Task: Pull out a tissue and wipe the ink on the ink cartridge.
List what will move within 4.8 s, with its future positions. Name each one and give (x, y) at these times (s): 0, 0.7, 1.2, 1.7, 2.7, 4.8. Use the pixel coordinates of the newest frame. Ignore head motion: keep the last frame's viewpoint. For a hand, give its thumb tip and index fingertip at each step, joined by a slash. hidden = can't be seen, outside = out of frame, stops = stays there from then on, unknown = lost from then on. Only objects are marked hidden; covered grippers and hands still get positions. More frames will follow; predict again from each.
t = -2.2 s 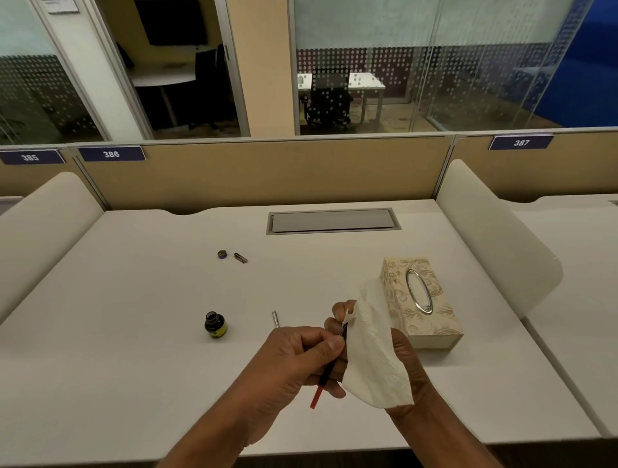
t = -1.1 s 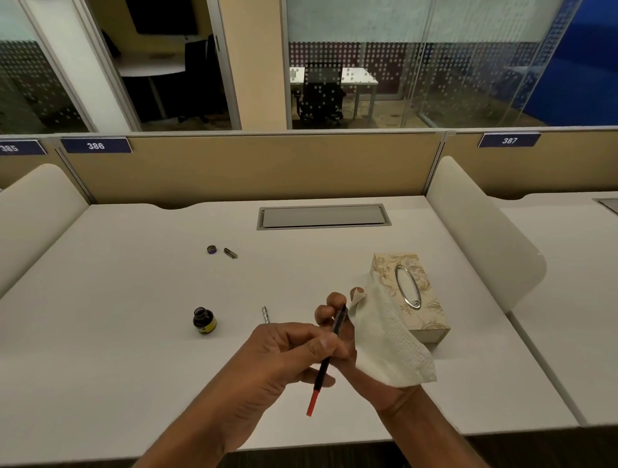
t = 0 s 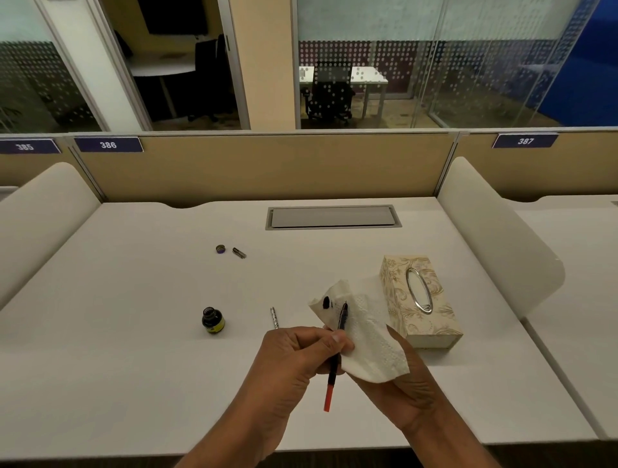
white tissue: (364, 333) (356, 327) (350, 330) (348, 332) (341, 330) (212, 378)
black and red ink cartridge with nib: (336, 355) (329, 349) (328, 353) (324, 355) (296, 359) (208, 319)
left hand: (346, 336)/(355, 345) (339, 329)/(348, 334) (338, 330)/(345, 327) (335, 332)/(341, 331) (301, 336)/(313, 345) unknown
right hand: (370, 327)/(329, 314) (365, 328)/(328, 301) (345, 303)/(330, 297) (344, 310)/(328, 302) (336, 308)/(324, 304) (208, 353)/(218, 315)

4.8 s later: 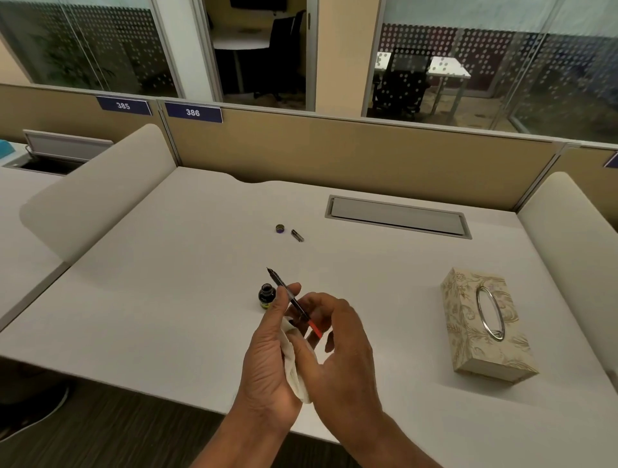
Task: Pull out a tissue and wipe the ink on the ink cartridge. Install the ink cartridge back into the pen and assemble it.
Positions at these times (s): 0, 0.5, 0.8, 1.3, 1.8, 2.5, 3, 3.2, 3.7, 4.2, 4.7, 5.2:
white tissue: (293, 360) (294, 347) (295, 341) (296, 333) (301, 331) (309, 324) (323, 338) (329, 346) (345, 359) (342, 363) (338, 365) (331, 364)
black and red ink cartridge with nib: (294, 301) (293, 295) (292, 293) (292, 289) (301, 288) (310, 272) (324, 271) (332, 273) (354, 280) (355, 283) (351, 283) (346, 282)
silver patterned pen barrel: (328, 309) (328, 309) (328, 309) (328, 309) (326, 308) (352, 302) (375, 309) (380, 314) (395, 313) (390, 318) (379, 319) (368, 311)
right hand: (289, 334)/(306, 299) (291, 329)/(324, 282) (298, 335)/(314, 285) (335, 308)/(342, 307) (325, 307)/(332, 314) (355, 320)/(357, 316) (376, 318)/(375, 319) (381, 322)/(381, 322) (384, 318)/(383, 308) (381, 314)/(377, 316) (368, 311)/(367, 317) (368, 311)/(365, 322)

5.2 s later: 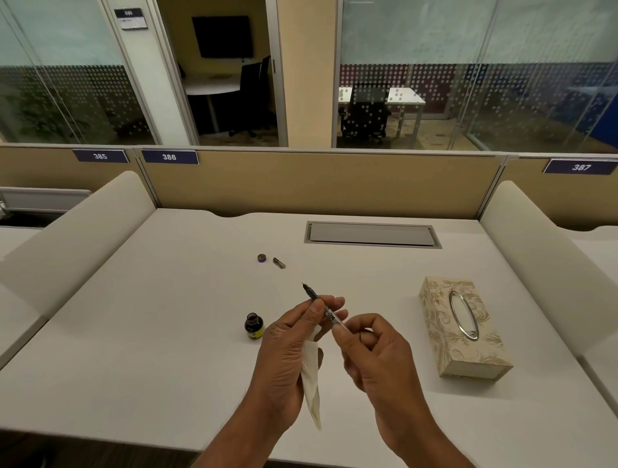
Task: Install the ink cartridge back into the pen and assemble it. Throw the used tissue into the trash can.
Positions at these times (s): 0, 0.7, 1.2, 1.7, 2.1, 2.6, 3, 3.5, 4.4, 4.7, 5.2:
white tissue: (310, 376) (306, 377) (304, 375) (303, 379) (299, 380) (279, 379) (253, 370) (238, 374) (234, 380) (235, 379) (237, 366)
black and red ink cartridge with nib: (317, 298) (313, 297) (313, 296) (310, 302) (307, 305) (289, 316) (290, 319) (287, 331) stops
silver patterned pen barrel: (338, 322) (336, 326) (333, 337) (329, 329) (322, 329) (300, 335) (296, 333) (292, 344) stops
left hand: (322, 306)/(338, 303) (319, 304)/(338, 303) (316, 303)/(336, 304) (317, 308)/(334, 309) (313, 312)/(329, 314) (290, 321)/(304, 318) (259, 321)/(268, 320) (242, 326)/(257, 329) (240, 333)/(253, 336) (239, 332)/(253, 335) (237, 319)/(251, 320)
right hand: (338, 322)/(337, 333) (328, 325)/(329, 326) (330, 323)/(319, 341) (324, 338)/(326, 344) (326, 336)/(318, 347) (301, 339)/(301, 346) (297, 336)/(297, 343) (290, 345)/(291, 351) (285, 343)/(298, 343) (283, 340)/(299, 338) (253, 351)/(265, 342)

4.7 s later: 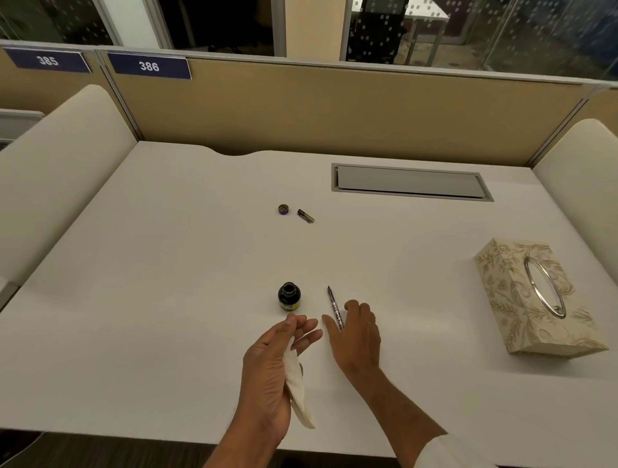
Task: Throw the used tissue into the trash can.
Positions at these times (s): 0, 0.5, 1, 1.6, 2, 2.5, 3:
white tissue: (295, 382) (300, 369) (340, 422) outside outside outside outside
left hand: (294, 320)/(309, 322) (294, 306)/(311, 305) (328, 331)/(349, 335) outside outside outside outside
right hand: (327, 314)/(344, 310) (318, 347)/(332, 334) (341, 424)/(346, 410) outside outside outside outside

